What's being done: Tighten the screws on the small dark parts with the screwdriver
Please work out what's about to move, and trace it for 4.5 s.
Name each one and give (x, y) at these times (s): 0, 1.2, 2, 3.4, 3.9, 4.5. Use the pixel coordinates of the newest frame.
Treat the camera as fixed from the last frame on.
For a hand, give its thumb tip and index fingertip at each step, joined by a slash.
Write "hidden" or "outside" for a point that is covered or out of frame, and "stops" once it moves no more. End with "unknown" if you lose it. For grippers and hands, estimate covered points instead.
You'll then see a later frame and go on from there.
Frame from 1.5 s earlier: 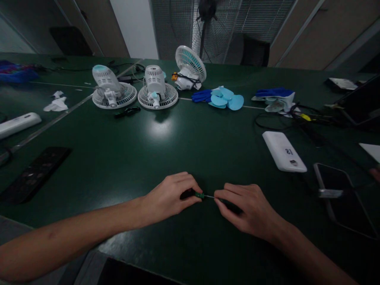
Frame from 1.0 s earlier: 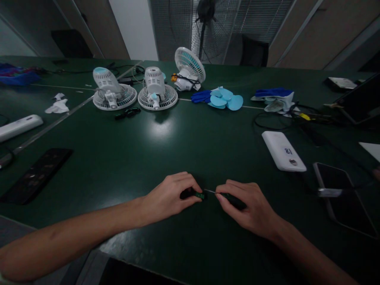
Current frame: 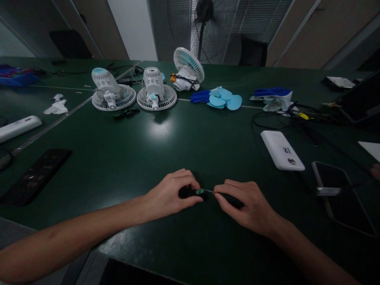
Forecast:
small black plastic housing: (188, 192) (170, 159) (99, 130) stops
left hand: (202, 202)/(200, 194) (168, 162)/(173, 153) (94, 128)/(95, 125) (93, 131)/(92, 125) (95, 126)/(95, 123) (97, 124)/(95, 120)

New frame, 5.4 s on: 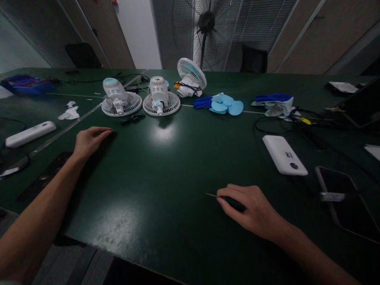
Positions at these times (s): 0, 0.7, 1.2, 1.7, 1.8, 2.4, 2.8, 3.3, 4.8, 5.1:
black-handled screwdriver: (229, 200) (228, 200) (229, 201) (228, 200) (229, 200) (228, 201) (228, 201) (231, 208) (230, 204) (228, 207)
small black plastic housing: (112, 134) (113, 135) (113, 135) (113, 135) (113, 135) (114, 135) (149, 149) (193, 197) stops
left hand: (111, 133)/(110, 130) (110, 136)/(109, 132) (112, 137)/(109, 134) (112, 138)/(111, 133) (112, 138)/(112, 132) (113, 137)/(112, 132) (152, 153)/(153, 151) (203, 205)/(205, 201) stops

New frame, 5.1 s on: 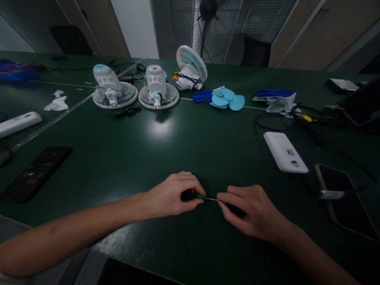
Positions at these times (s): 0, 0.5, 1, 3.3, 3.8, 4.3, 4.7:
black-handled screwdriver: (229, 206) (224, 208) (229, 200) hidden (274, 175) stops
small black plastic housing: (191, 195) (190, 195) (191, 194) (96, 121) stops
left hand: (202, 203)/(205, 198) (202, 203)/(205, 198) (202, 204)/(206, 197) (101, 124)/(101, 119) (94, 125)/(92, 121) (92, 124)/(92, 121) (88, 122)/(89, 116)

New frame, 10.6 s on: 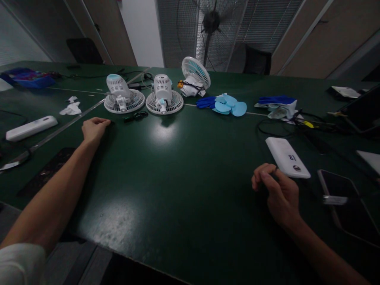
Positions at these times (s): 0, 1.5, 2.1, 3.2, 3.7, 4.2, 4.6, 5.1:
black-handled screwdriver: (268, 180) (267, 180) (254, 172) (232, 210) (229, 208) (230, 196) (237, 189) (240, 189)
small black plastic housing: (112, 123) (112, 123) (157, 142) (194, 203) (194, 202) (196, 197) (199, 200) (207, 196)
small green circuit board: hidden hidden hidden (207, 204) (206, 202) (212, 195) (216, 190) (214, 187)
left hand: (110, 123)/(106, 122) (113, 124)/(108, 122) (157, 145)/(157, 144) (203, 208)/(211, 204) (203, 208)/(210, 203) (202, 205)/(214, 181) (206, 208)/(217, 186) (205, 202)/(213, 189)
right hand: (263, 172)/(260, 183) (261, 172)/(259, 183) (251, 172)/(246, 174) (228, 214)/(223, 211) (224, 212)/(217, 206) (225, 198)/(219, 193) (230, 190)/(227, 185) (233, 189)/(230, 184)

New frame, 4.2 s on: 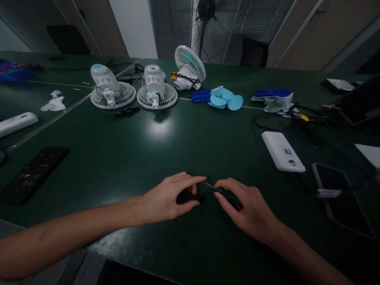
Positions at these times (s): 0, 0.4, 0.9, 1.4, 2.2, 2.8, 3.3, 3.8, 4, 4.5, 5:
black-handled screwdriver: (226, 194) (233, 187) stops
small black plastic housing: (190, 197) (193, 200) (201, 195) (92, 127) stops
small green circuit board: (206, 194) (211, 189) (208, 185) hidden hidden hidden hidden hidden hidden hidden hidden
left hand: (196, 205)/(209, 179) (200, 207)/(212, 184) (199, 201)/(208, 187) (100, 128)/(95, 125) (86, 126)/(83, 128) (80, 126)/(79, 119) (80, 119)/(81, 113) (92, 121)/(90, 116) (98, 123)/(97, 119) (92, 123)/(90, 121) (91, 125)/(88, 122)
right hand: (220, 196)/(214, 190) (226, 187)/(223, 182) (228, 186)/(225, 181) stops

